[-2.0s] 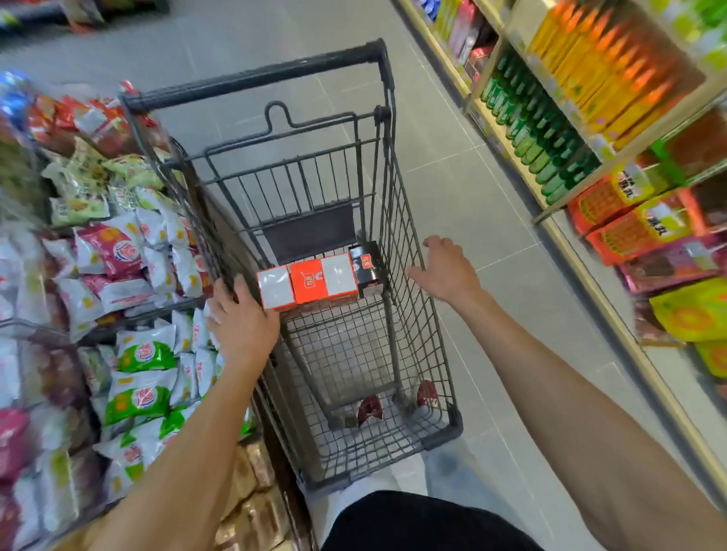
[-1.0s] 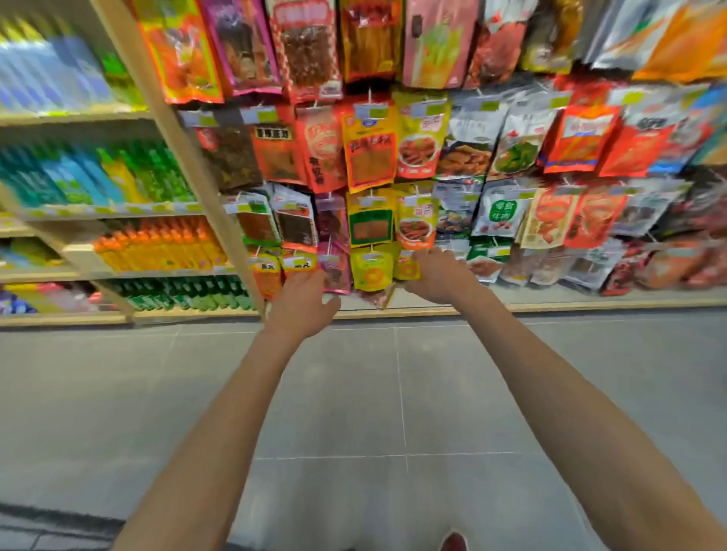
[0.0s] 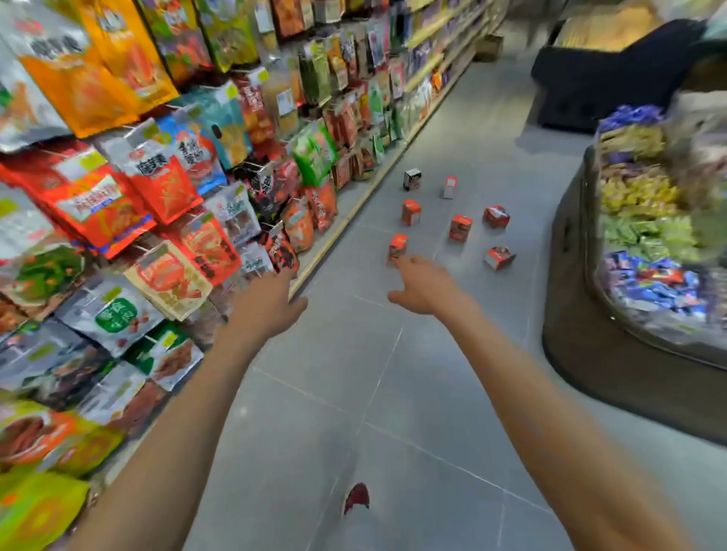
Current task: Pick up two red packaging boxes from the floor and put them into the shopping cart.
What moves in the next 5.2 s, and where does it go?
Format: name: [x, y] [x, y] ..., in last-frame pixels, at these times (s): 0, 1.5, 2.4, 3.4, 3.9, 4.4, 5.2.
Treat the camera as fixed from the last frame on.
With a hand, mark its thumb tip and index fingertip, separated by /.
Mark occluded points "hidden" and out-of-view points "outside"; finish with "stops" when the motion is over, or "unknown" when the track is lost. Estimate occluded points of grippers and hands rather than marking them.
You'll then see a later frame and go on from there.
red packaging box: [398, 247] [398, 247] [398, 247] [398, 247] [407, 249] [408, 251] [420, 214]
red packaging box: [443, 281] [443, 281] [443, 281] [443, 281] [446, 280] [446, 282] [470, 233]
left hand: [304, 297]/[292, 276] [416, 159]/[412, 158] [417, 153]/[415, 155] [415, 234]/[408, 230] [415, 244]/[402, 232] [415, 244]/[406, 236] [430, 205]/[420, 193]
right hand: [391, 294]/[401, 265] [466, 179]/[477, 176] [455, 182]/[467, 184] [436, 267]/[450, 264] [435, 281]/[448, 274] [436, 281]/[447, 276] [456, 234]/[470, 228]

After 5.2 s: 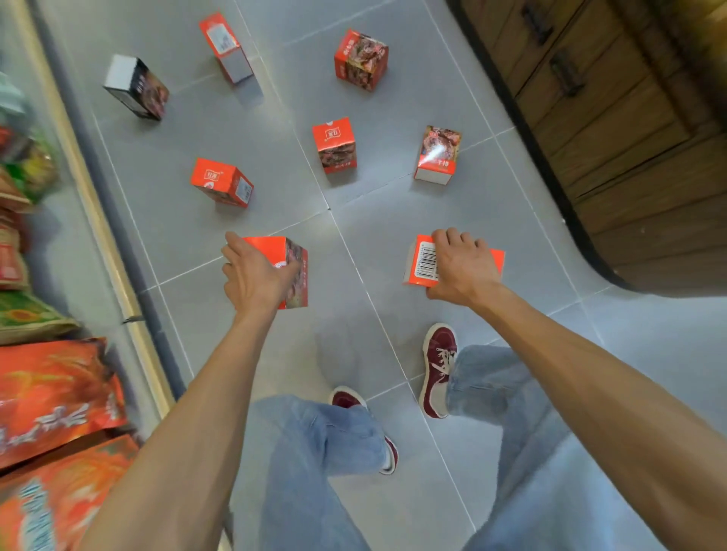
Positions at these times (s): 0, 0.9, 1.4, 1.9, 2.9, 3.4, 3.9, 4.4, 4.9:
red packaging box: [278, 270] outside hidden hidden hidden hidden hidden hidden hidden
left hand: [296, 259]/[232, 239] outside unknown

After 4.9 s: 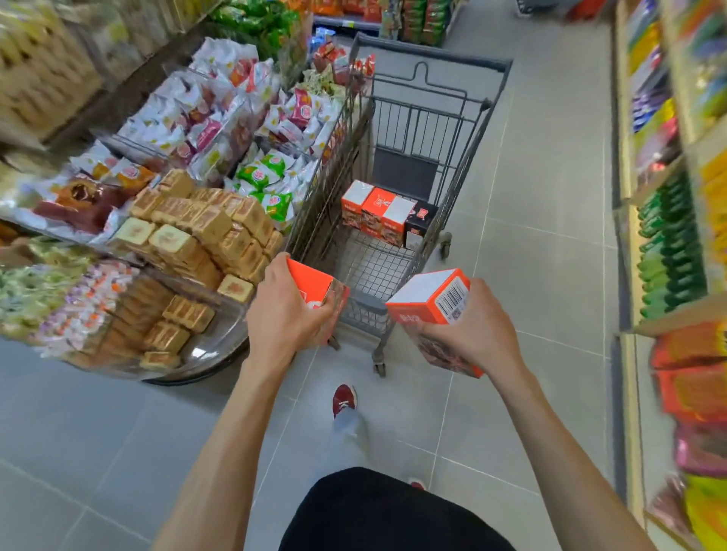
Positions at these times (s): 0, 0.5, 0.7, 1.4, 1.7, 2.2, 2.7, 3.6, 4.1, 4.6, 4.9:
red packaging box: [317, 295] [327, 205] [338, 189] [368, 184] [363, 194] [359, 206] [355, 209] [348, 204] stops
red packaging box: [437, 318] [412, 235] [413, 219] [436, 173] [434, 175] [410, 171] [404, 183] [398, 161] [382, 144] [379, 144] [378, 169]
left hand: [337, 295]/[286, 255] [348, 208]/[317, 184] [356, 193]/[328, 169] [384, 188]/[356, 177] [376, 200]/[352, 186] [370, 212]/[348, 200] [369, 219]/[342, 203] [365, 126]/[371, 127] [360, 148]/[396, 118] [363, 154]/[390, 126] [363, 176]/[381, 148]
right hand: [410, 321]/[453, 289] [388, 231]/[431, 215] [391, 214]/[434, 199] [420, 165]/[447, 159] [421, 164]/[448, 162] [399, 159]/[424, 160] [392, 171]/[420, 172] [384, 160]/[418, 148] [370, 154]/[400, 132] [362, 150]/[393, 125] [394, 166]/[423, 155]

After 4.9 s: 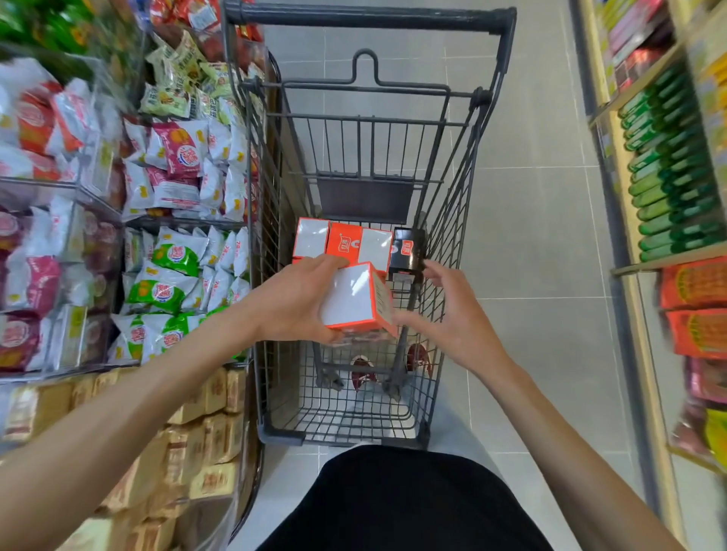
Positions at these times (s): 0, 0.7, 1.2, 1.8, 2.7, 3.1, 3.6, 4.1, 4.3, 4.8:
red packaging box: [358, 302] [360, 288] [342, 278] [344, 283] [342, 304] [342, 304] hidden hidden hidden hidden
left hand: [343, 337]/[348, 263] [379, 301]/[337, 277] [363, 288]/[322, 279] [364, 292]/[321, 283] [371, 289]/[357, 270] [411, 287]/[409, 254] [639, 382]/[649, 338] outside outside outside
right hand: [392, 319]/[422, 261] [433, 283]/[448, 280] [443, 279]/[438, 288] [437, 283]/[438, 284] [442, 310]/[463, 289] [489, 337]/[515, 320] [719, 545]/outside outside outside outside

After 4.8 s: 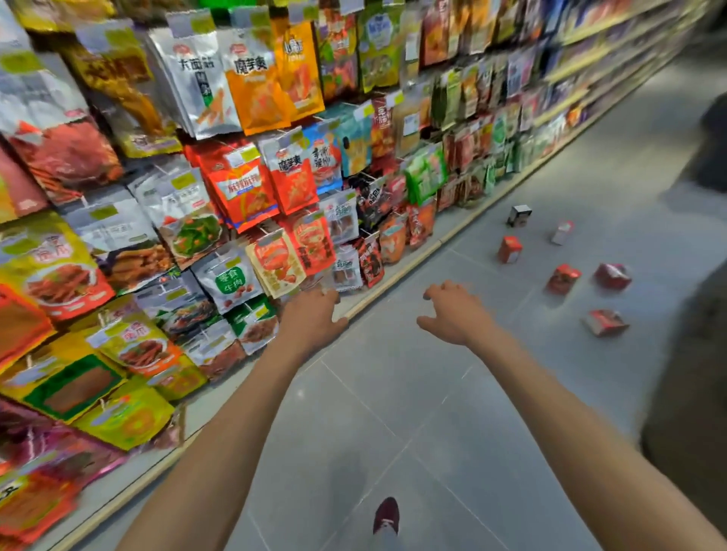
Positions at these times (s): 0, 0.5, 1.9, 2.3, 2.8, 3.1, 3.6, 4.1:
left hand: [346, 316]/[336, 301] [400, 251]/[392, 243] [531, 176]/[532, 171] [546, 162]/[547, 159] [559, 156]/[558, 155] [566, 159]/[565, 158] [562, 178]/[564, 177] [541, 208]/[545, 209]
right hand: [418, 317]/[428, 295] [466, 256]/[478, 243] [583, 193]/[594, 191] [596, 178]/[606, 178] [603, 171]/[614, 172] [614, 173]/[623, 174] [620, 192]/[627, 194] [594, 228]/[602, 227]

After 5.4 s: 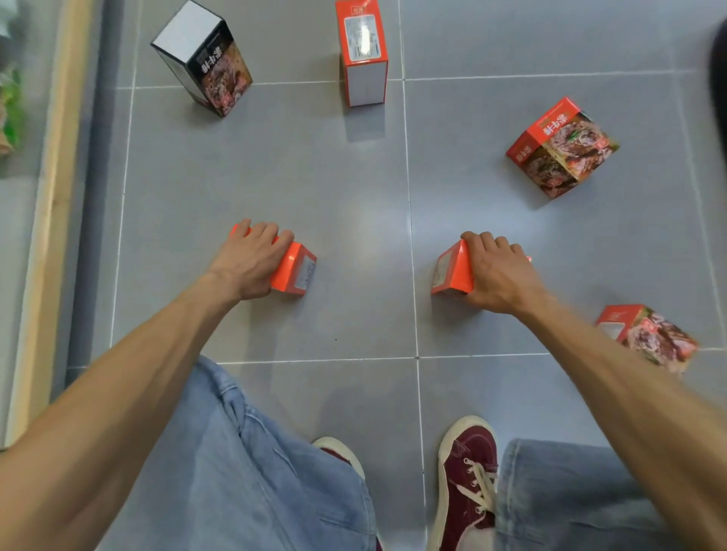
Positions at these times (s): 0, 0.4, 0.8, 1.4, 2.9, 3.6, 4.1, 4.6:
red packaging box: [282, 262] [279, 253] [63, 154] hidden hidden hidden hidden hidden
red packaging box: [463, 269] [487, 257] [623, 170] hidden hidden hidden hidden hidden
left hand: [261, 280]/[275, 246] [270, 291]/[247, 234] [57, 163]/outside unknown
right hand: [445, 293]/[467, 240] [455, 284]/[503, 209] [643, 158]/outside unknown

